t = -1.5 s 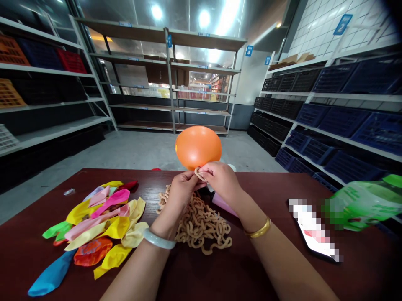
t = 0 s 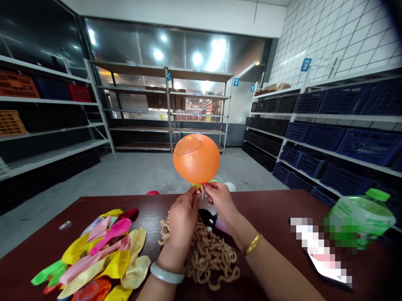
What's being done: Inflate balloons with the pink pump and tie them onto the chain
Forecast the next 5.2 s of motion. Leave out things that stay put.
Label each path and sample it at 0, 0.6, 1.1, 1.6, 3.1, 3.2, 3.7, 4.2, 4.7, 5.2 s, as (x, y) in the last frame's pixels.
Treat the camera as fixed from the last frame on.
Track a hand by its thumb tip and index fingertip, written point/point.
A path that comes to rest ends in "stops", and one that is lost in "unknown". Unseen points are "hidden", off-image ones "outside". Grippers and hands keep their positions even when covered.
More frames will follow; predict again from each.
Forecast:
bright pink balloon: (116, 230) (116, 230) (116, 230) hidden (172, 190) (172, 192) (179, 190) (182, 190) (183, 191) (180, 187)
pink hand pump: (222, 225) (222, 225) (222, 225) hidden (228, 212) (226, 217) stops
left hand: (200, 197)/(199, 188) (195, 197)/(200, 192) (177, 194)/(183, 198) (159, 189)/(159, 182) (173, 190)/(176, 188) (173, 190)/(176, 188) (180, 188)/(183, 188) (183, 189)/(185, 189) (197, 191)/(197, 192) (188, 188)/(194, 186)

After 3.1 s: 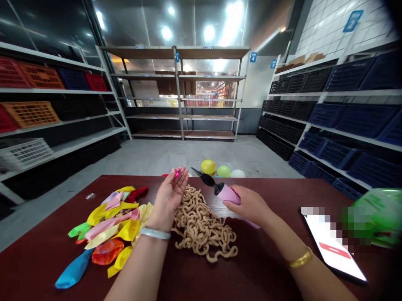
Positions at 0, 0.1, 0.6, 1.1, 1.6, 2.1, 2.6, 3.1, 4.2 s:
bright pink balloon: (177, 173) (177, 174) (183, 173) (186, 173) (186, 174) (183, 170) (185, 171) (187, 170) (160, 171)
pink hand pump: (229, 196) (225, 200) (225, 201) (227, 201) (227, 201) (227, 200) (227, 203) (228, 199) (212, 197)
left hand: (176, 172)/(178, 170) (175, 172)/(178, 171) (182, 171)/(184, 171) (185, 171)/(187, 172) (197, 173)/(198, 175) (189, 170)/(196, 168) (192, 172)/(195, 172) (197, 173)/(201, 172) (176, 171)/(175, 167)
right hand: (225, 204)/(228, 196) (223, 208)/(225, 199) (221, 209)/(225, 202) (221, 209)/(225, 203) (220, 207)/(223, 202) (219, 206)/(219, 198) (218, 209)/(218, 203) (219, 205)/(219, 192) (217, 211)/(212, 188)

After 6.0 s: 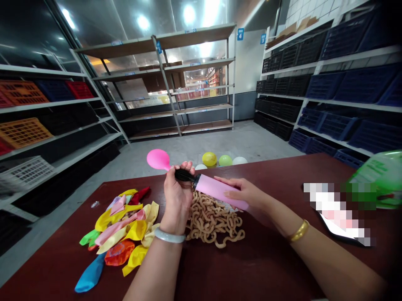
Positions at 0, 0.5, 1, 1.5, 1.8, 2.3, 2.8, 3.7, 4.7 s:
bright pink balloon: (158, 159) (121, 170) (152, 166) (106, 178) (145, 165) (108, 174) (142, 168) (131, 166) (104, 179)
pink hand pump: (214, 188) (219, 190) (215, 190) (224, 189) (214, 190) (228, 189) (218, 189) (221, 190) (227, 191)
left hand: (177, 165)/(178, 168) (153, 171)/(149, 174) (179, 170)/(175, 175) (148, 171)/(143, 176) (178, 170)/(174, 175) (153, 171)/(149, 175) (178, 170)/(175, 175) (169, 169)/(166, 174) (153, 170)/(152, 176)
right hand: (224, 195)/(214, 177) (232, 195)/(220, 180) (223, 202)/(214, 180) (236, 197)/(224, 180) (224, 201)/(215, 180) (239, 195)/(226, 180) (230, 198)/(219, 179) (232, 197)/(221, 180) (239, 195)/(227, 180)

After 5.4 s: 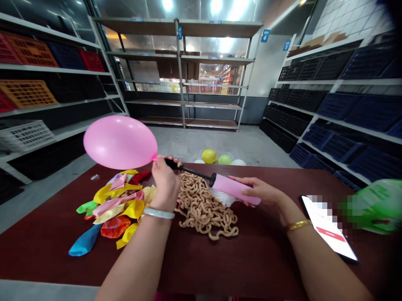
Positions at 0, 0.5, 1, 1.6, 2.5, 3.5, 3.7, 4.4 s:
bright pink balloon: (120, 143) (157, 148) (112, 151) (137, 148) (118, 141) (117, 149) (114, 155) (162, 123)
left hand: (167, 155)/(163, 159) (191, 162)/(189, 167) (161, 153)/(159, 158) (181, 157)/(180, 163) (175, 155)/(173, 159) (170, 155)/(168, 160) (168, 156)/(167, 161) (190, 160)/(189, 162)
right hand: (240, 194)/(229, 177) (231, 194)/(223, 176) (243, 193)/(231, 177) (237, 193)/(227, 176) (237, 193)/(226, 177) (239, 195)/(228, 179) (239, 195)/(228, 180) (235, 195)/(225, 176)

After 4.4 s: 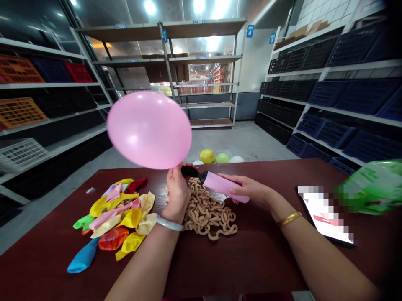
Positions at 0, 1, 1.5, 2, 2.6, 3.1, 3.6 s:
bright pink balloon: (150, 130) (144, 142) (186, 130) (193, 133) (187, 135) (178, 141) (198, 138)
pink hand pump: (219, 184) (245, 198) (242, 211) stops
beige plastic chain link: hidden hidden hidden hidden (216, 179) (213, 154) (195, 167)
left hand: (182, 163)/(182, 165) (186, 165)/(185, 169) (193, 167)/(192, 172) (188, 166)/(187, 173) (195, 163)/(194, 168) (196, 163)/(193, 168) (205, 168)/(203, 175)
right hand: (229, 193)/(219, 175) (239, 202)/(242, 199) (230, 189)/(232, 186) (202, 197)/(202, 196) (214, 166)/(218, 165) (215, 148)/(209, 150) (202, 163)/(194, 166)

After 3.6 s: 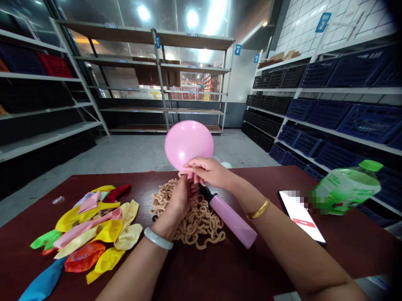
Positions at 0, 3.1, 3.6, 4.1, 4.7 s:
bright pink balloon: (189, 145) hidden (253, 200) (191, 154) (188, 153)
beige plastic chain link: (185, 173) hidden (194, 174) (169, 169) (185, 177)

